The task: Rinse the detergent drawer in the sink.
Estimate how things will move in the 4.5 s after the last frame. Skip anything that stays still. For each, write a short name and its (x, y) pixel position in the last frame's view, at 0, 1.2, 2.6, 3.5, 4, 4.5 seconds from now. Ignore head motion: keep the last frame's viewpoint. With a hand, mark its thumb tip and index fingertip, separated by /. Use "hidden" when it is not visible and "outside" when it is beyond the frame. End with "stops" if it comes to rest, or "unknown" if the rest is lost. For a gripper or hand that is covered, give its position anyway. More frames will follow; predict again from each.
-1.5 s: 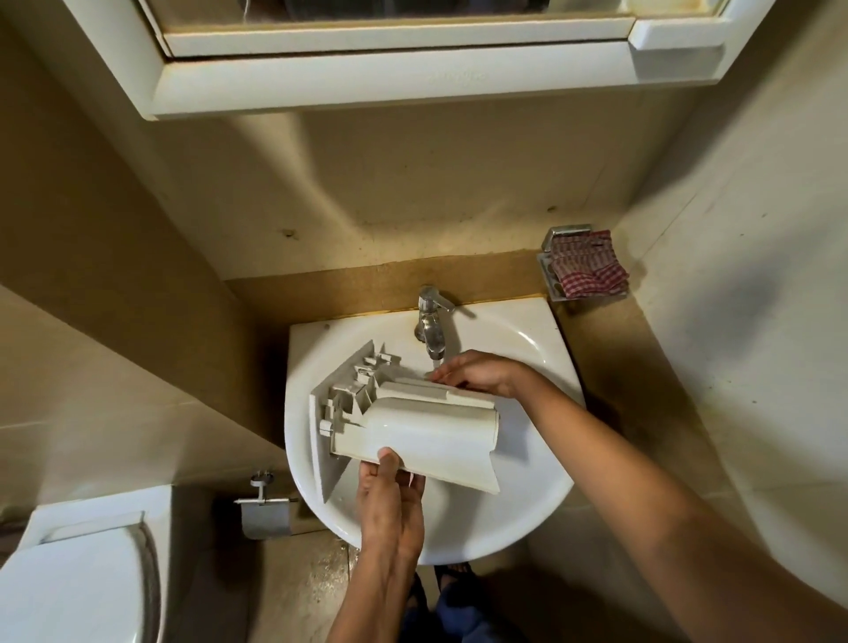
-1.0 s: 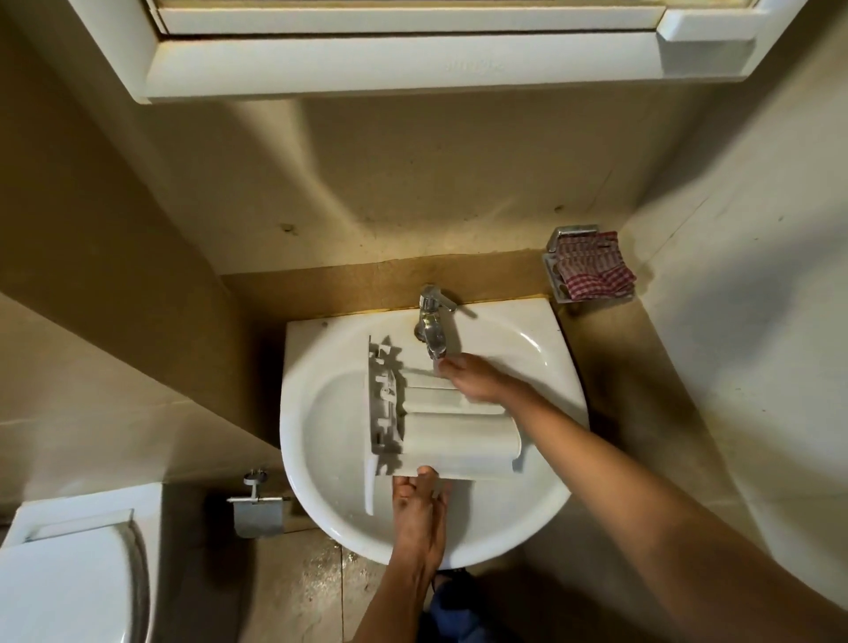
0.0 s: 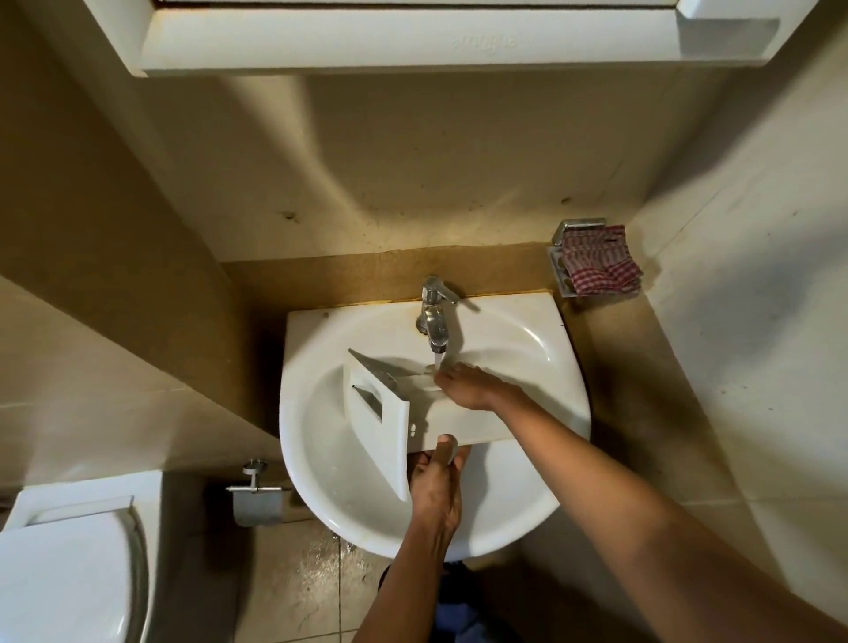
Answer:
white detergent drawer with blue insert: (427, 416) (422, 415) (417, 406) (399, 402) (405, 417) (416, 415)
left hand: (454, 440)/(446, 429) (450, 435)/(442, 419) (413, 401)/(407, 388) (417, 450)/(404, 432) (428, 464)/(407, 451) (453, 453)/(434, 444)
right hand: (441, 373)/(442, 384) (436, 405)/(421, 393) (451, 379)/(443, 347) (440, 375)/(449, 363) (438, 384)/(446, 377) (432, 380)/(432, 350)

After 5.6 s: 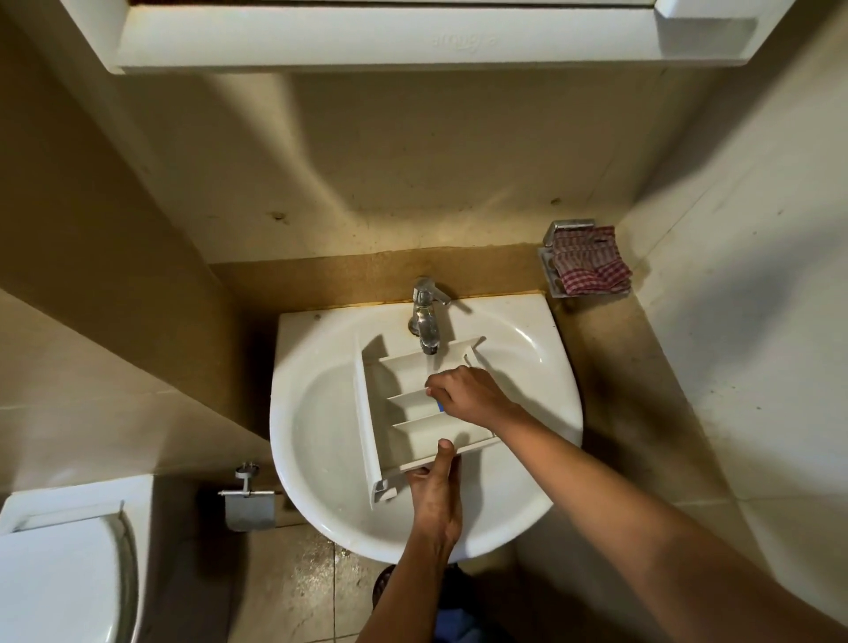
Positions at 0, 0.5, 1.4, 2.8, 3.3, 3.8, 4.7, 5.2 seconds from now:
white detergent drawer with blue insert: (417, 408) (413, 406) (410, 407) (378, 369) (357, 358) (333, 347) (343, 404) (362, 397)
left hand: (454, 434)/(434, 428) (402, 444)/(405, 438) (402, 444)/(401, 437) (370, 401)/(384, 394) unknown
right hand: (431, 384)/(436, 389) (432, 383)/(436, 389) (424, 382)/(425, 387) (405, 355)/(398, 352) (443, 368)/(443, 343) (455, 384)/(450, 362) (431, 388)/(421, 388) (445, 391)/(445, 377)

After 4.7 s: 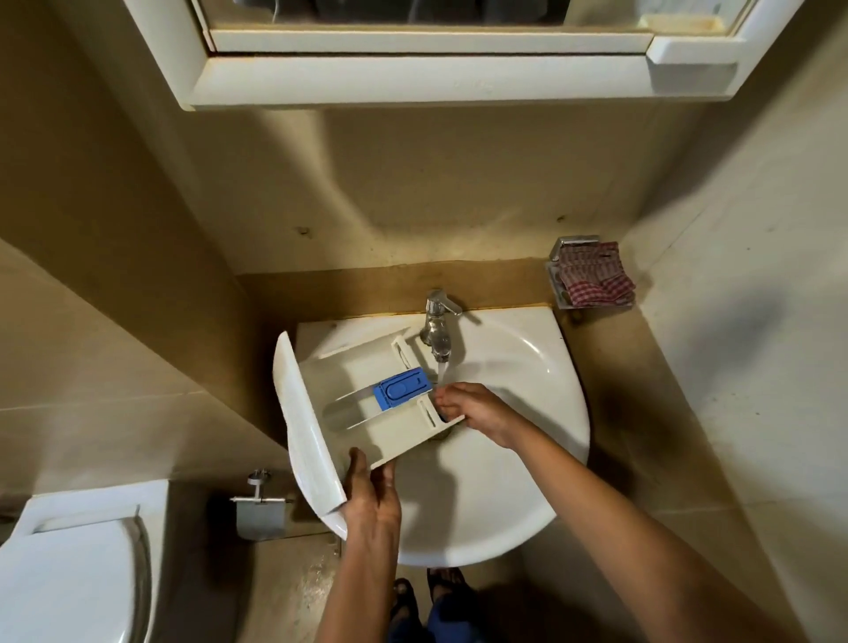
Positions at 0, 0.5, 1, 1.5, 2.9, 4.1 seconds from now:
white detergent drawer with blue insert: (358, 408) (375, 402) (371, 398) (369, 394) (375, 393) (378, 388)
left hand: (363, 445)/(354, 444) (399, 437)/(403, 433) (397, 422)/(413, 427) (452, 482)/(418, 488) (380, 436)/(357, 430) (374, 425)/(369, 423)
right hand: (441, 394)/(431, 395) (455, 398)/(454, 384) (446, 384)/(446, 374) (440, 372)/(439, 361) (403, 413)/(401, 386) (387, 425)/(354, 410)

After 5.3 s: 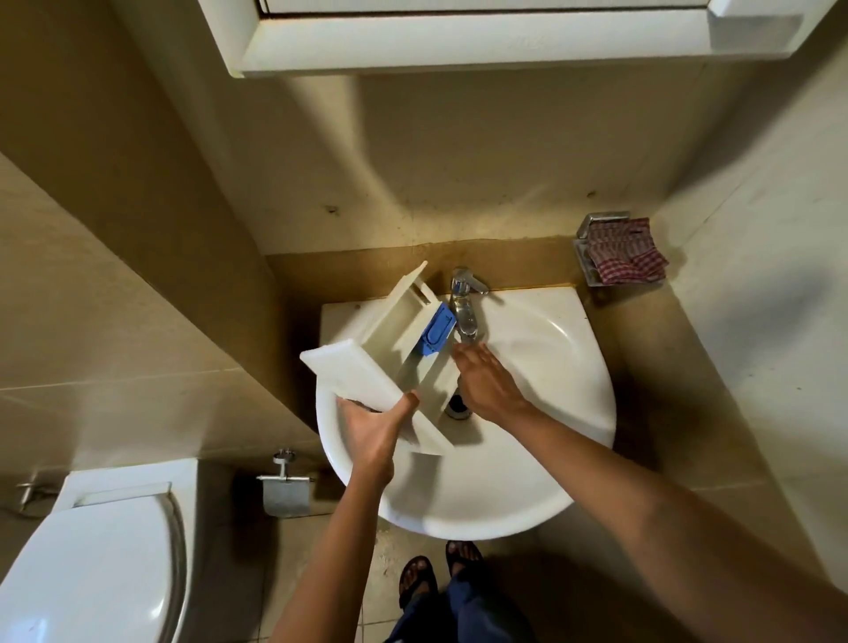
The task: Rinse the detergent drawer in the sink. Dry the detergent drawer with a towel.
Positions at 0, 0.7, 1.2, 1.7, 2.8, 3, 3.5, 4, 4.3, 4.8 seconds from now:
white detergent drawer with blue insert: (398, 361) (389, 337) (385, 331) (375, 341) (441, 384) (450, 377) (442, 389) (384, 441) outside outside
red checked towel: (624, 251) (624, 251) (624, 251) (624, 251) (624, 251) (625, 250) (622, 247) (531, 251) (369, 324) outside
left hand: (419, 394)/(377, 393) (432, 352)/(309, 333) (446, 368)/(307, 314) (433, 365)/(293, 324) (442, 400)/(400, 407) (437, 386)/(424, 422) (435, 392)/(415, 407) (365, 467)/(344, 472) outside unknown
right hand: (464, 372)/(453, 341) (503, 299)/(496, 288) (498, 306)/(487, 287) (485, 320)/(468, 304) (624, 288)/(629, 277) (673, 272)/(681, 276) (662, 247)/(663, 261) (598, 214)/(584, 211) (406, 284)/(397, 286) outside

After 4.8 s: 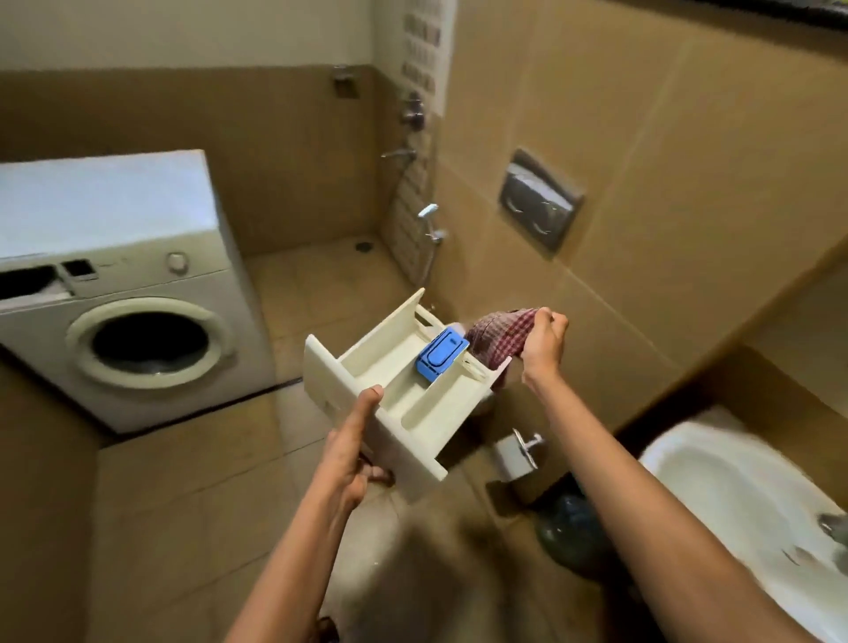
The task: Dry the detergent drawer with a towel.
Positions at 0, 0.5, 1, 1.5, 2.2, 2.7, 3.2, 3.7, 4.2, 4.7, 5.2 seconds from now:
white detergent drawer with blue insert: (404, 390) (103, 322) (3, 223) outside outside (32, 137) (56, 153) (65, 154) (40, 134) (40, 134) (57, 144)
red checked towel: (501, 335) (269, 278) (165, 214) (136, 167) (138, 151) (118, 142) (97, 137) (97, 121) (99, 132) (95, 132) (154, 138)
left hand: (384, 388)/(371, 403) (93, 328)/(109, 360) (1, 230)/(16, 269) outside (9, 115)/(12, 163) (39, 140)/(36, 166) (61, 156)/(71, 183) (68, 159)/(76, 183) (72, 92)/(79, 98) (62, 90)/(66, 95) (73, 174)/(79, 174)
right hand: (540, 312)/(536, 317) (281, 240)/(280, 244) (169, 170)/(168, 177) (137, 121)/(136, 129) (127, 104)/(131, 124) (99, 114)/(99, 116) (77, 100)/(80, 115) (91, 100)/(88, 85) (73, 85)/(69, 79) (69, 91)/(80, 111) (115, 96)/(130, 120)

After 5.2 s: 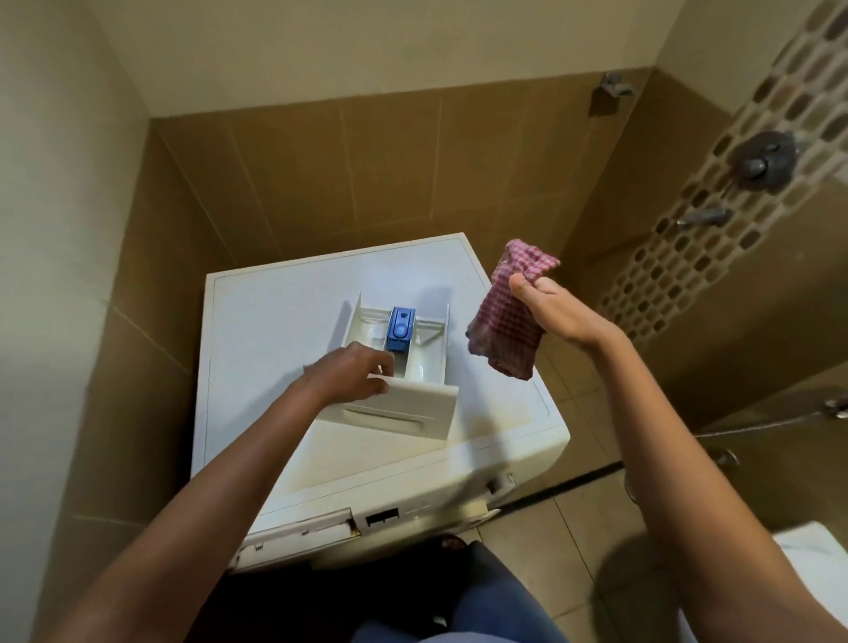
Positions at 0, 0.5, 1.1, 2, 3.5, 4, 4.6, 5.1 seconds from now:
white detergent drawer with blue insert: (395, 365) (371, 360) (374, 352) (380, 349) (388, 347) (382, 351) (391, 350) (378, 349)
red checked towel: (511, 312) (470, 331) (443, 333) (444, 341) (452, 369) (436, 335) (446, 379) (430, 340)
left hand: (385, 382)/(387, 374) (426, 364)/(419, 361) (385, 345)/(420, 366) (388, 400)/(391, 363) (387, 392)/(396, 361) (383, 396)/(398, 387) (389, 394)/(394, 359) (379, 396)/(377, 389)
right hand: (504, 272)/(503, 303) (447, 349)/(442, 356) (420, 347)/(456, 316) (423, 338)/(416, 353) (430, 365)/(411, 375) (419, 332)/(429, 323) (424, 380)/(398, 393) (401, 342)/(426, 323)

